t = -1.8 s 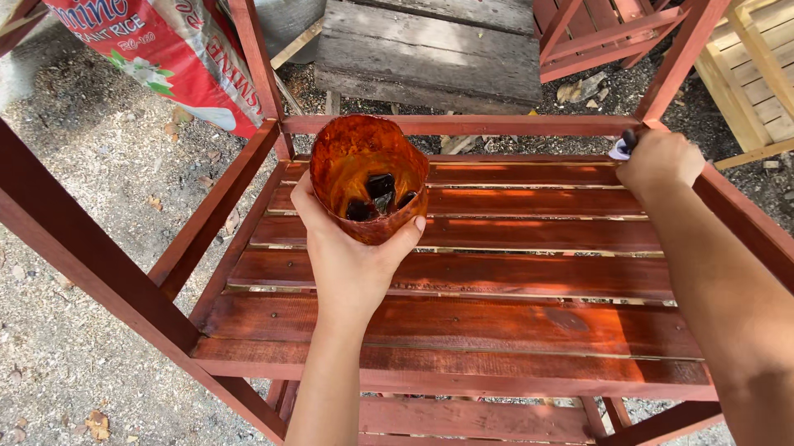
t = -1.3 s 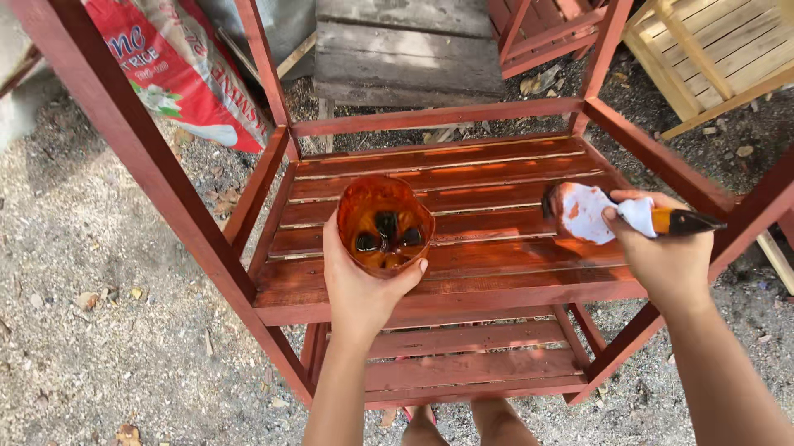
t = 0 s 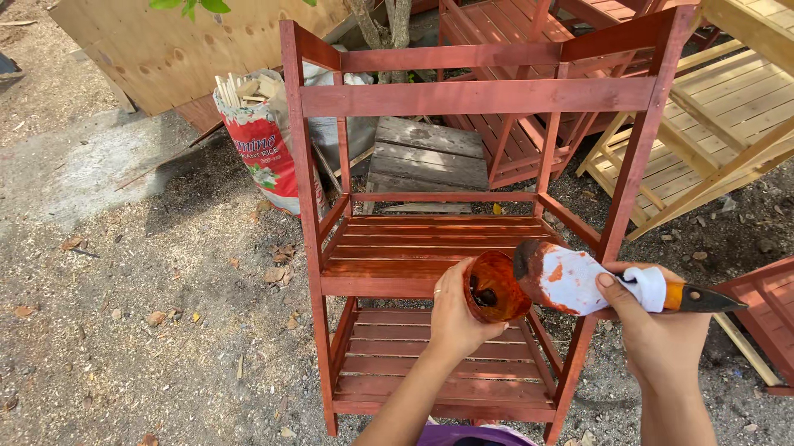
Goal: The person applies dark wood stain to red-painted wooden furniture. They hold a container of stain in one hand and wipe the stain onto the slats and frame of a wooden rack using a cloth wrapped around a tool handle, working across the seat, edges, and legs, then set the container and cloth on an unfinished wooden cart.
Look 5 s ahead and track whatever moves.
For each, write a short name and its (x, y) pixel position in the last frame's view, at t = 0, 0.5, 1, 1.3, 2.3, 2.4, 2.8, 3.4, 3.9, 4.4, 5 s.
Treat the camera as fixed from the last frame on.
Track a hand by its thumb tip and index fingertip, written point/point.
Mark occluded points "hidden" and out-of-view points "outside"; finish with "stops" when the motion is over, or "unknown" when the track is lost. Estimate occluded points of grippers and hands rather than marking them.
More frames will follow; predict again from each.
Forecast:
cut plastic bottle cup of stain: (496, 287) (544, 278) (518, 280) (468, 258) (352, 247) (353, 244) (347, 237) (341, 247) (324, 259) (367, 239) (404, 247)
cloth-wrapped brush with black and orange handle: (614, 285) (581, 275) (544, 280) (497, 280) (428, 236) (455, 239) (488, 235) (437, 244) (381, 242) (470, 243) (498, 246)
left hand: (505, 326)/(472, 260) (561, 315)/(527, 249) (525, 314)/(498, 255) (474, 285)/(450, 235) (370, 261)/(336, 236) (370, 258)/(336, 233) (366, 246)/(334, 228) (364, 258)/(326, 241) (349, 267)/(309, 255) (390, 250)/(352, 231) (427, 259)/(387, 238)
right hand: (607, 278)/(619, 271) (569, 284)/(570, 266) (538, 288)/(532, 268) (504, 290)/(488, 265) (425, 233)/(432, 231) (452, 237)/(460, 233) (482, 234)/(488, 229) (435, 243)/(449, 237) (377, 243)/(388, 242) (467, 241)/(481, 241) (501, 251)/(501, 244)

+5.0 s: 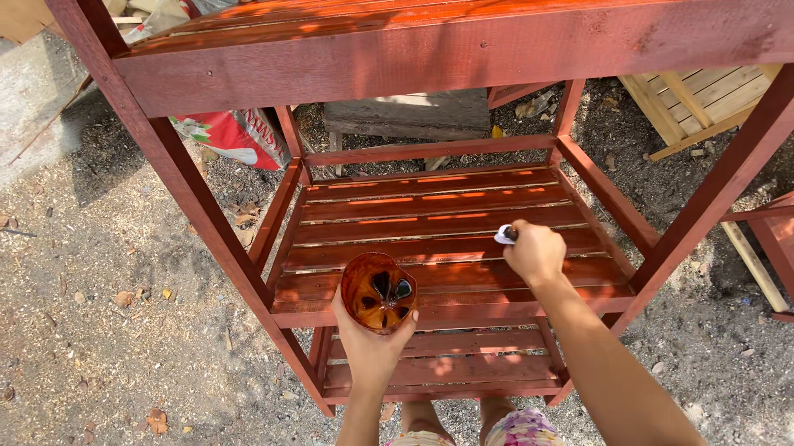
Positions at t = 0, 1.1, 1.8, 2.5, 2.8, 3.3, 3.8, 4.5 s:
cut plastic bottle cup of stain: (377, 294) (396, 295) (372, 266) (295, 277) (292, 280) stops
cloth-wrapped brush with black and orange handle: (507, 234) (449, 284) (430, 244) (436, 214) (415, 209) (417, 219) (324, 222) (353, 219)
left hand: (413, 312)/(351, 278) (423, 320)/(367, 274) (400, 295)/(347, 253) (326, 286)/(268, 267) (323, 289)/(264, 272) stops
right hand: (513, 242)/(512, 231) (437, 294)/(436, 276) (419, 246)/(423, 235) (432, 211)/(440, 210) (409, 206)/(414, 203) (412, 219)/(416, 213) (319, 222)/(329, 222) (349, 219)/(362, 225)

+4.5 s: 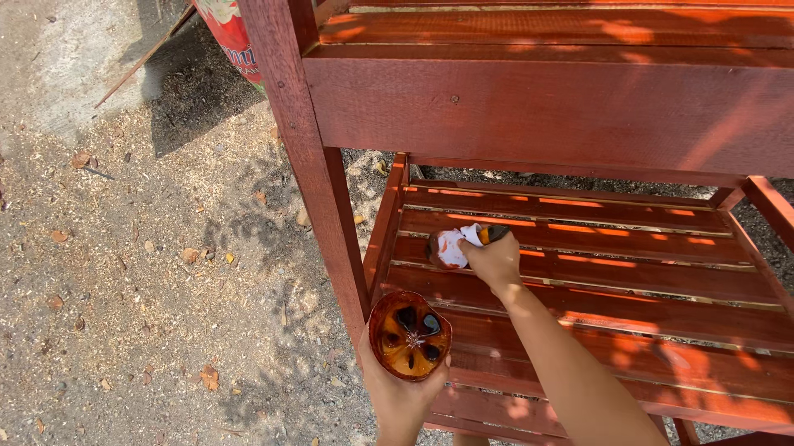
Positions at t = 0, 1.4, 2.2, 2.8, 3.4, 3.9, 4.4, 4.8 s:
cut plastic bottle cup of stain: (409, 334) (562, 332) (537, 328) (553, 325) (528, 335) (464, 339) (422, 351) (418, 345)
cloth-wrapped brush with black and orange handle: (464, 243) (658, 271) (583, 251) (716, 265) (573, 256) (713, 262) (460, 226) (424, 208)
left hand: (446, 355)/(381, 316) (609, 363)/(530, 306) (585, 357)/(503, 312) (603, 351)/(518, 305) (578, 352)/(491, 319) (513, 355)/(433, 328) (460, 370)/(387, 334) (454, 367)/(375, 322)
right hand: (460, 243)/(474, 251) (654, 281)/(658, 261) (589, 270)/(590, 251) (710, 267)/(738, 269) (583, 270)/(581, 253) (701, 274)/(716, 264) (454, 226)/(462, 226) (418, 204)/(429, 204)

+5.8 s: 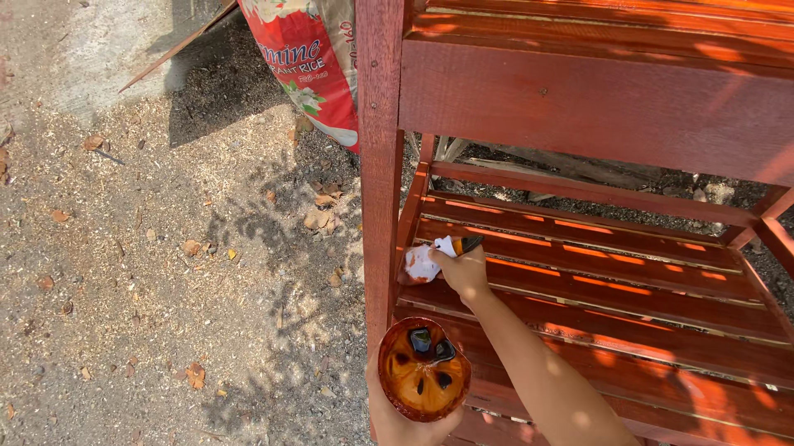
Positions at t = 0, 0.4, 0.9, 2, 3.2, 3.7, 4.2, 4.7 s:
cut plastic bottle cup of stain: (423, 369) (415, 384) (433, 377) outside outside outside outside outside
cloth-wrapped brush with black and orange handle: (437, 255) (429, 277) (454, 240) outside hidden outside outside outside
left hand: (459, 394)/(392, 339) (452, 415)/(384, 353) (468, 412)/(402, 349) outside outside outside outside outside
right hand: (431, 251)/(435, 249) (423, 278)/(424, 272) (450, 237)/(459, 234) outside unknown

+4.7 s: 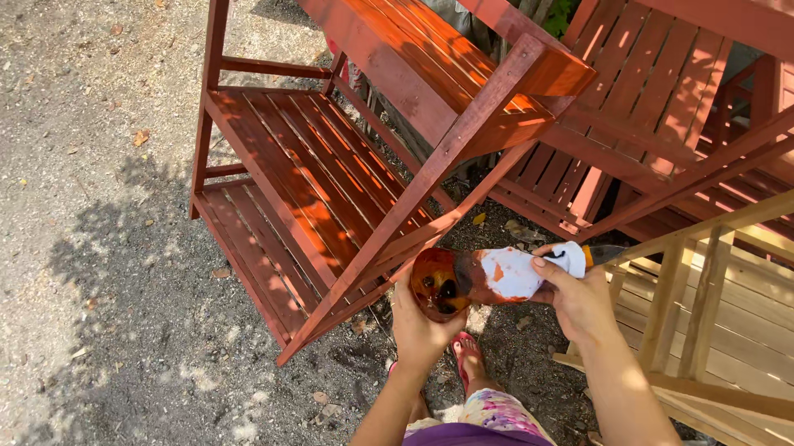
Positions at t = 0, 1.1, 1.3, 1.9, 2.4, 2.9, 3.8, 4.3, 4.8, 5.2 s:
cut plastic bottle cup of stain: (440, 284) (394, 321) (395, 316) (393, 313) (405, 305) (403, 302) (425, 278) (430, 281) (428, 269) (422, 276)
cloth-wrapped brush with black and orange handle: (533, 269) (421, 238) (412, 249) (445, 234) (441, 229) (453, 235) (449, 242) (473, 219) (485, 215) (463, 234)
left hand: (466, 311)/(412, 267) (427, 324)/(368, 322) (427, 320)/(371, 316) (426, 318)/(368, 312) (436, 312)/(381, 302) (433, 309)/(378, 299) (451, 286)/(398, 274) (454, 290)/(401, 279) (451, 279)/(399, 262) (448, 285)/(392, 273)
right hand: (539, 263)/(542, 254) (412, 240)/(415, 233) (403, 252)/(406, 243) (438, 233)/(446, 233) (436, 230)/(439, 225) (447, 238)/(446, 230) (444, 242)/(443, 234) (467, 222)/(473, 213) (474, 218)/(482, 211) (452, 236)/(455, 230)

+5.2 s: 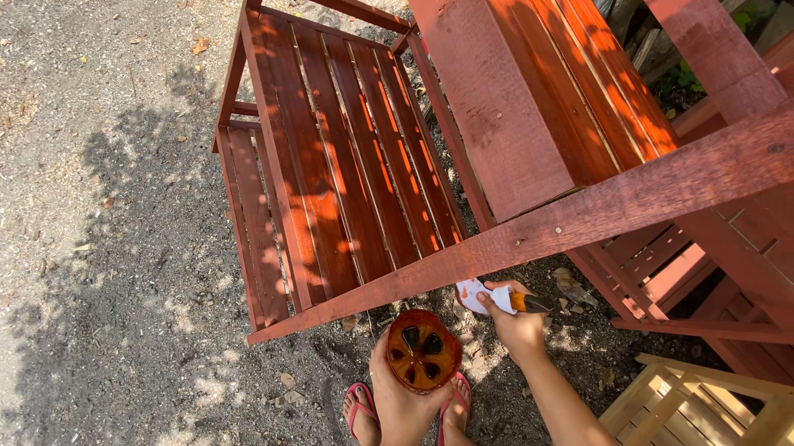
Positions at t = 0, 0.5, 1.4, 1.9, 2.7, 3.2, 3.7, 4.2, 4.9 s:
cut plastic bottle cup of stain: (422, 351) (422, 344) (422, 343) (374, 373) (460, 378) (549, 401) (566, 421) (552, 393) (530, 330)
cloth-wrapped brush with black and orange handle: (499, 299) (515, 282) (523, 275) (423, 290) (638, 359) (660, 439) (566, 427) (623, 405) (617, 265)
left hand: (452, 376)/(384, 332) (449, 373)/(384, 328) (449, 372)/(386, 323) (407, 394)/(335, 362) (480, 411)/(419, 352) (564, 445)/(522, 365) outside/(541, 391) (546, 427)/(530, 356) (548, 377)/(489, 298)
right hand: (483, 296)/(490, 289) (497, 279)/(506, 272) (509, 276)/(519, 269) (416, 295)/(422, 282) (616, 355)/(623, 341) (627, 443)/(634, 417) (558, 439)/(565, 404) (586, 405)/(591, 374) (618, 286)/(615, 252)

